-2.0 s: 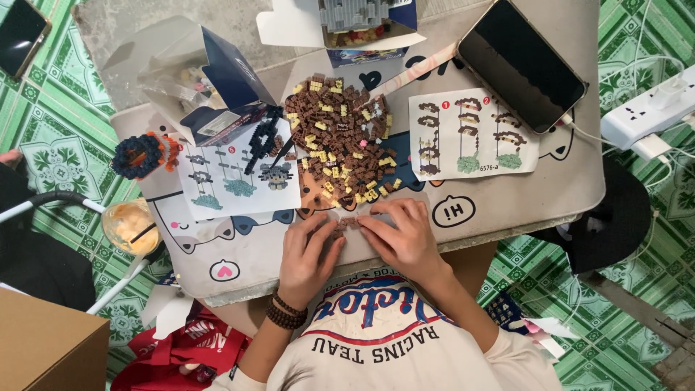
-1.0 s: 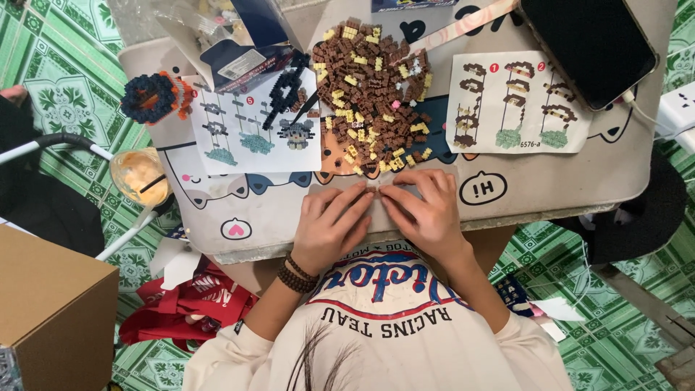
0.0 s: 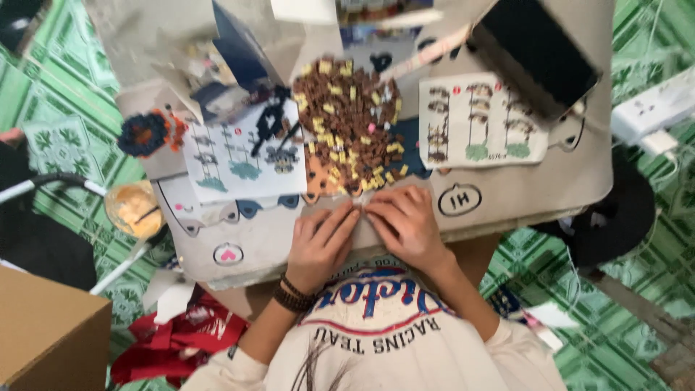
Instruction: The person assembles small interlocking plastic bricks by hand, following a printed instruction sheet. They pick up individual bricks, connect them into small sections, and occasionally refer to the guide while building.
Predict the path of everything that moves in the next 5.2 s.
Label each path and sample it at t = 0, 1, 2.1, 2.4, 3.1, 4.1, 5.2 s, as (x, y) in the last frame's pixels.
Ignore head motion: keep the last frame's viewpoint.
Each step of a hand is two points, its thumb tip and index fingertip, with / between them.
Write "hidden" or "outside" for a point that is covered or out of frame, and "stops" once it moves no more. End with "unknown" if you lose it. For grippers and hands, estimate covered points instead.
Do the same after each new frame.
brown brick assembly: (359, 206) (348, 229) (373, 290) (376, 299) (379, 242) (371, 241) (372, 259)
left hand: (347, 228)/(359, 210) (353, 241)/(342, 223) (361, 292)/(374, 277) (364, 303)/(375, 286) (384, 245)/(384, 236) (373, 243)/(379, 230) (370, 260)/(372, 253)
right hand: (368, 213)/(368, 210) (358, 229)/(354, 216) (383, 296)/(384, 286) (390, 302)/(388, 294) (396, 242)/(390, 236) (386, 241)/(380, 234) (382, 265)/(386, 259)

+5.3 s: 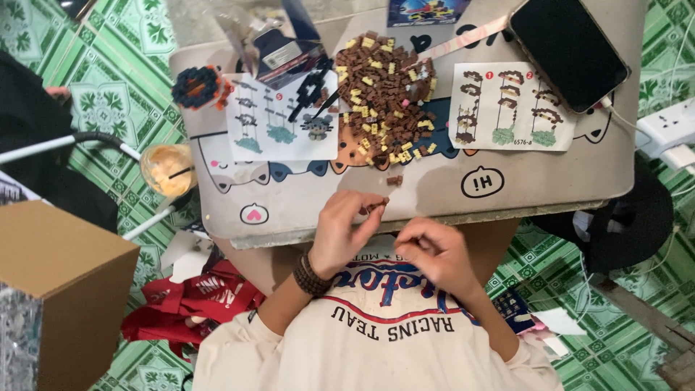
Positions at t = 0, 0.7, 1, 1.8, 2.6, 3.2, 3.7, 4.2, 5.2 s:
brown brick assembly: (375, 205) (385, 121) (368, 82) (360, 88) (330, 146) (348, 199) (350, 204) (361, 204) (368, 202)
left hand: (379, 207)/(382, 200) (385, 128)/(386, 126) (364, 83)/(366, 87) (352, 87)/(360, 89) (327, 148)/(322, 133) (351, 208)/(340, 196) (355, 209)/(349, 195) (361, 215)/(362, 197) (363, 216)/(365, 195)
right hand: (393, 248)/(397, 242) (388, 131)/(390, 114) (370, 84)/(366, 74) (363, 98)/(361, 80) (375, 204)/(375, 199) (372, 206)/(366, 196) (372, 203)/(368, 198) (373, 203)/(369, 198) (379, 206)/(375, 198)

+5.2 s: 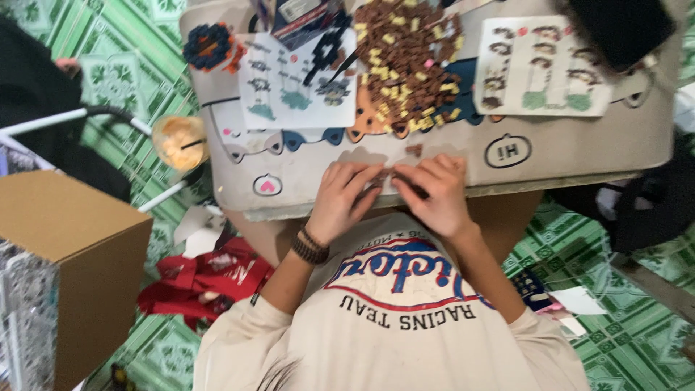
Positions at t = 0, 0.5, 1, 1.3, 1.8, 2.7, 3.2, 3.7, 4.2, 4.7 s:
brown brick assembly: (384, 174) (386, 175) (390, 168) (388, 165) (393, 166) (392, 161) stops
left hand: (379, 189)/(381, 167) (380, 190)/(384, 170) (382, 187)/(384, 169) (384, 186)/(384, 164) (386, 184)/(390, 158) (385, 175)/(392, 152) (386, 172)/(391, 155) (388, 174)/(388, 161) (384, 178)/(392, 173) (386, 177)/(393, 173)
right hand: (396, 178)/(393, 170) (399, 179)/(396, 172) (399, 177)/(397, 166) (422, 166)/(422, 156) (411, 167)/(410, 158) (403, 171)/(403, 167) (401, 169)/(403, 167) (405, 167)/(403, 167) stops

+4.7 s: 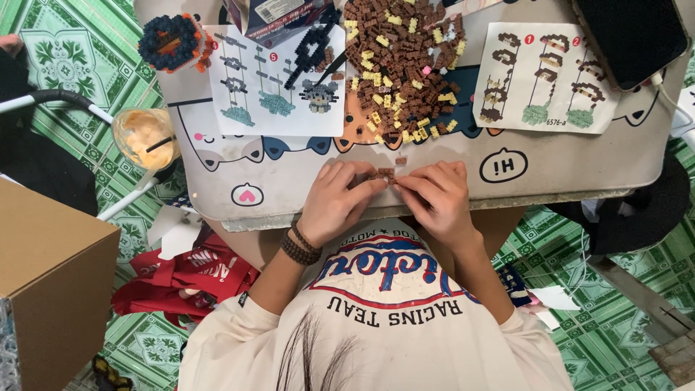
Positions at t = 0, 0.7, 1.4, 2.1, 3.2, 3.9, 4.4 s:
brown brick assembly: (383, 174) (384, 174) (384, 174) (387, 175) (395, 173) (396, 168) (397, 166)
left hand: (376, 190)/(384, 186) (375, 191)/(386, 183) (376, 190)/(389, 184) (379, 189)/(384, 165) (384, 184)/(392, 166) stops
right hand: (398, 181)/(398, 182) (400, 182)/(398, 183) (398, 181)/(398, 182) (418, 171)/(413, 165) (406, 179)/(410, 176) (497, 78)/(509, 53) (480, 125)/(484, 114)

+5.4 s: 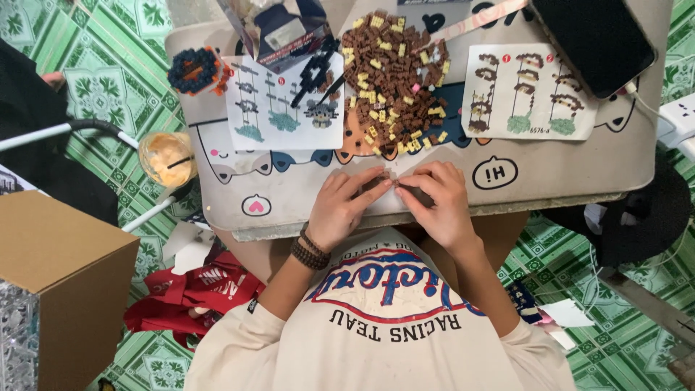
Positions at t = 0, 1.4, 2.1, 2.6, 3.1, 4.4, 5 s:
brown brick assembly: (392, 180) (393, 180) (392, 178) (380, 186) (378, 179) (382, 184) (382, 184)
left hand: (370, 192)/(389, 181) (372, 193)/(390, 182) (377, 194)/(390, 183) (348, 206)/(355, 180) (360, 212)/(374, 194) (350, 201)/(358, 187) (347, 214)/(356, 201)
right hand: (401, 186)/(400, 182) (401, 186)/(402, 183) (400, 188)/(403, 183) (399, 200)/(403, 183) (400, 195)/(396, 187) (416, 183)/(410, 176) (416, 180)/(412, 173)

